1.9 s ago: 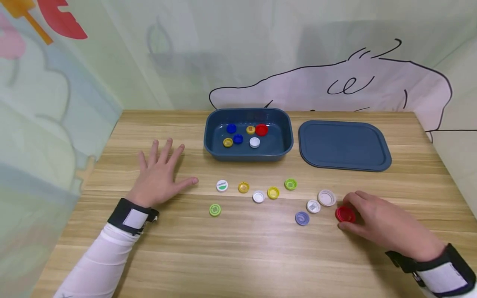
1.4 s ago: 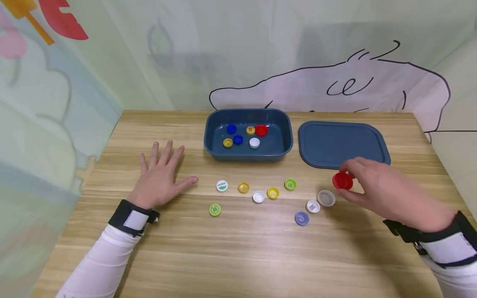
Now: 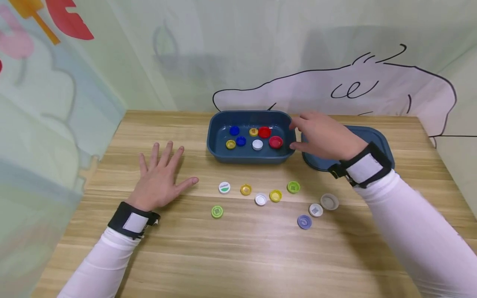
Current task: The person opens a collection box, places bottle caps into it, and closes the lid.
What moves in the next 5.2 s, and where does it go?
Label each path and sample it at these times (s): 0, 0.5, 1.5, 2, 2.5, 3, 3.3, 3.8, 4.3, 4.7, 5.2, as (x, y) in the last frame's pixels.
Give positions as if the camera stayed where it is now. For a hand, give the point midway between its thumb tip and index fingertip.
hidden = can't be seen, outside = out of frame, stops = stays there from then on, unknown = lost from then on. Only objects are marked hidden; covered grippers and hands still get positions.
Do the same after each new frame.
large translucent white bottle cap: (329, 201) (329, 201) (326, 183) (287, 144) (269, 150) stops
light green bottle cap: (217, 212) (217, 212) (217, 212) (217, 212) (217, 212) (217, 212) (217, 212) (217, 212) (217, 212) (217, 210) (220, 171)
right hand: (296, 140) (325, 183) (326, 189) (289, 149) (272, 146) (284, 142) (301, 149) (325, 162) (330, 171) (330, 175) unknown

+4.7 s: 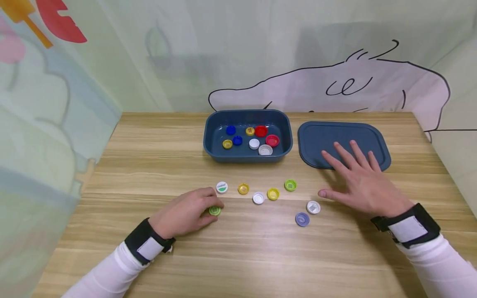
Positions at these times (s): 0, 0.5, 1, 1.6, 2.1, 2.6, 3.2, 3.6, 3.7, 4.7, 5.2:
light green bottle cap: (215, 210) (216, 171) (236, 142) (239, 150) stops
white bottle cap with green logo: (221, 187) (221, 187) (221, 187) (221, 187) (221, 187) (221, 187) (222, 181) (217, 144) (218, 140) (221, 132) (221, 132)
left hand: (226, 212) (228, 175) (247, 145) (246, 141) (233, 163) (231, 186) (231, 184) (227, 148) (227, 143) (226, 124) (211, 136)

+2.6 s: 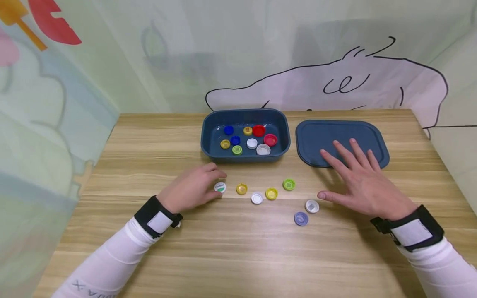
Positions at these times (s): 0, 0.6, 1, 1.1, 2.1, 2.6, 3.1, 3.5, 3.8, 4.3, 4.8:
white bottle cap with green logo: (220, 187) (220, 181) (214, 144) (215, 140) (218, 132) stops
white bottle cap with QR code: (312, 206) (312, 206) (312, 206) (312, 206) (312, 206) (312, 206) (312, 206) (312, 206) (312, 206) (295, 171) (273, 125)
left hand: (229, 186) (228, 184) (224, 148) (224, 143) (224, 124) (208, 137) (198, 157) (200, 165) (202, 169) (201, 172) (199, 174)

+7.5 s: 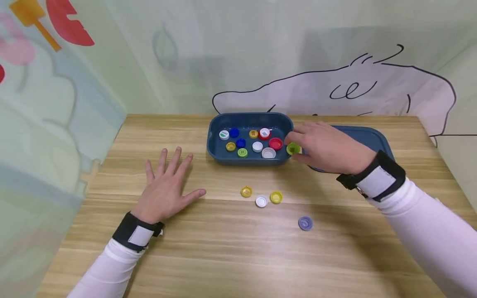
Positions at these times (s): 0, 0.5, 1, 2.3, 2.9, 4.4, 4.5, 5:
lime green bottle cap: (294, 149) (281, 121) (278, 133) stops
golden yellow bottle cap: (246, 191) (246, 191) (246, 191) (246, 191) (246, 191) (246, 127) (246, 124) (247, 134)
right hand: (295, 154) (283, 127) (285, 127) (333, 169) (336, 180) (338, 184) (338, 184) unknown

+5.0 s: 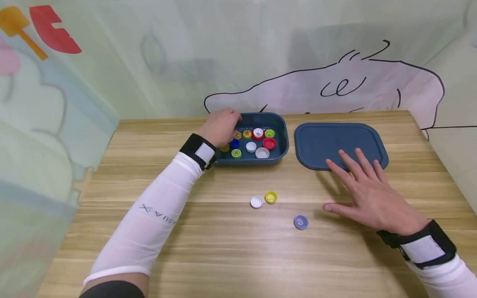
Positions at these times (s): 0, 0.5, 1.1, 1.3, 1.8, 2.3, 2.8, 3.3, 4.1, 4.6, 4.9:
plain white bottle cap: (256, 201) (256, 201) (256, 201) (256, 201) (256, 202) (243, 178) (218, 147) (220, 155) stops
left hand: (246, 128) (247, 135) (259, 189) (263, 198) (265, 203) (250, 181) (226, 149) (224, 145) (214, 149) (204, 161) (204, 166)

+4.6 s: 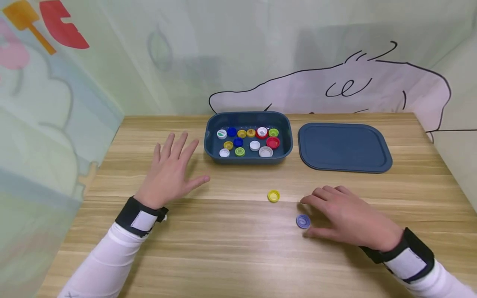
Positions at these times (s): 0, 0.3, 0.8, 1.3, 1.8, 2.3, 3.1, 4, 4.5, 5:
lavender blue bottle cap: (303, 222) (303, 222) (303, 215) (281, 164) (253, 143) (250, 155) stops
bright yellow bottle cap: (274, 196) (274, 196) (274, 196) (274, 196) (274, 196) (274, 196) (275, 195) (266, 162) (250, 131) (248, 139)
right hand: (307, 219) (305, 224) (306, 217) (285, 169) (256, 147) (260, 151) (276, 197) (268, 167) (252, 136) (251, 132)

